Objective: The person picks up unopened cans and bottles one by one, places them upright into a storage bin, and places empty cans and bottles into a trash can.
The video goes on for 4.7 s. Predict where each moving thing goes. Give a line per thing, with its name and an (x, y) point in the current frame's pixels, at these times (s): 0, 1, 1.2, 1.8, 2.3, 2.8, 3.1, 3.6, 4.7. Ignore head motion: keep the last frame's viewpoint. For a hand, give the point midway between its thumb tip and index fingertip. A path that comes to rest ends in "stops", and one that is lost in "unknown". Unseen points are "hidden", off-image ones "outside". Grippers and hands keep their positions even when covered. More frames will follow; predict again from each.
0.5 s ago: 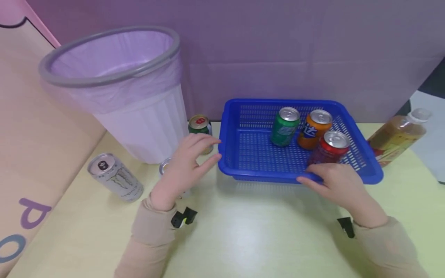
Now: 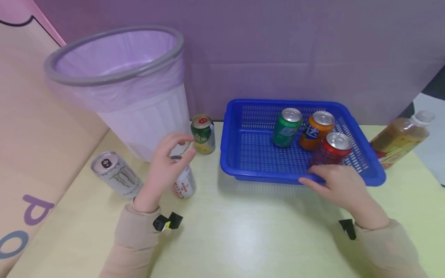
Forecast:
left hand: (194, 146) (183, 165) (184, 167) (184, 173) stops

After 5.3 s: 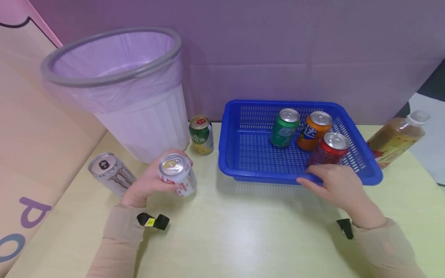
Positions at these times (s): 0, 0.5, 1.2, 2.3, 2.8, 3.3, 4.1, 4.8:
silver Coca-Cola can: (178, 175) (178, 173) (183, 170) (190, 164) (204, 152) (221, 149) (243, 142) (263, 129)
left hand: (186, 172) (186, 169) (191, 166) (198, 161) (213, 149) (229, 143) (251, 134) (273, 119)

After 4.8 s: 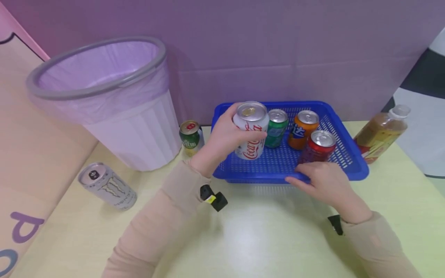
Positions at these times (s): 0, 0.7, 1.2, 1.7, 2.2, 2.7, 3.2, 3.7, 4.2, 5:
silver Coca-Cola can: (250, 130) (258, 126) (258, 125) (258, 122) (257, 128) (269, 144) (273, 149) (287, 156) stops
left hand: (260, 120) (267, 119) (266, 120) (266, 119) (266, 123) (278, 142) (280, 148) (292, 154) stops

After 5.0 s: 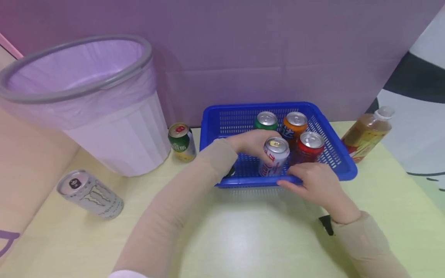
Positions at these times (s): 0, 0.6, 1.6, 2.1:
left hand: (280, 155) (278, 155) (274, 144) (270, 136)

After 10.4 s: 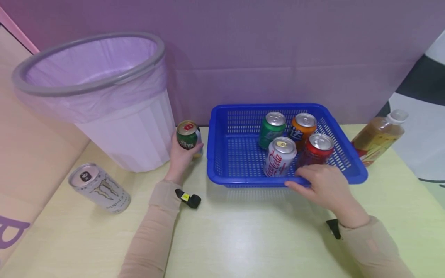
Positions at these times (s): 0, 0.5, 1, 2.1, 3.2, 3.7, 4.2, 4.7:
green and yellow can with gold top: (189, 139) (189, 139) (189, 140) (189, 135) (188, 127) (190, 126) (194, 128) (207, 131)
left hand: (192, 135) (192, 135) (193, 135) (195, 129) (194, 122) (197, 121) (202, 122) (214, 126)

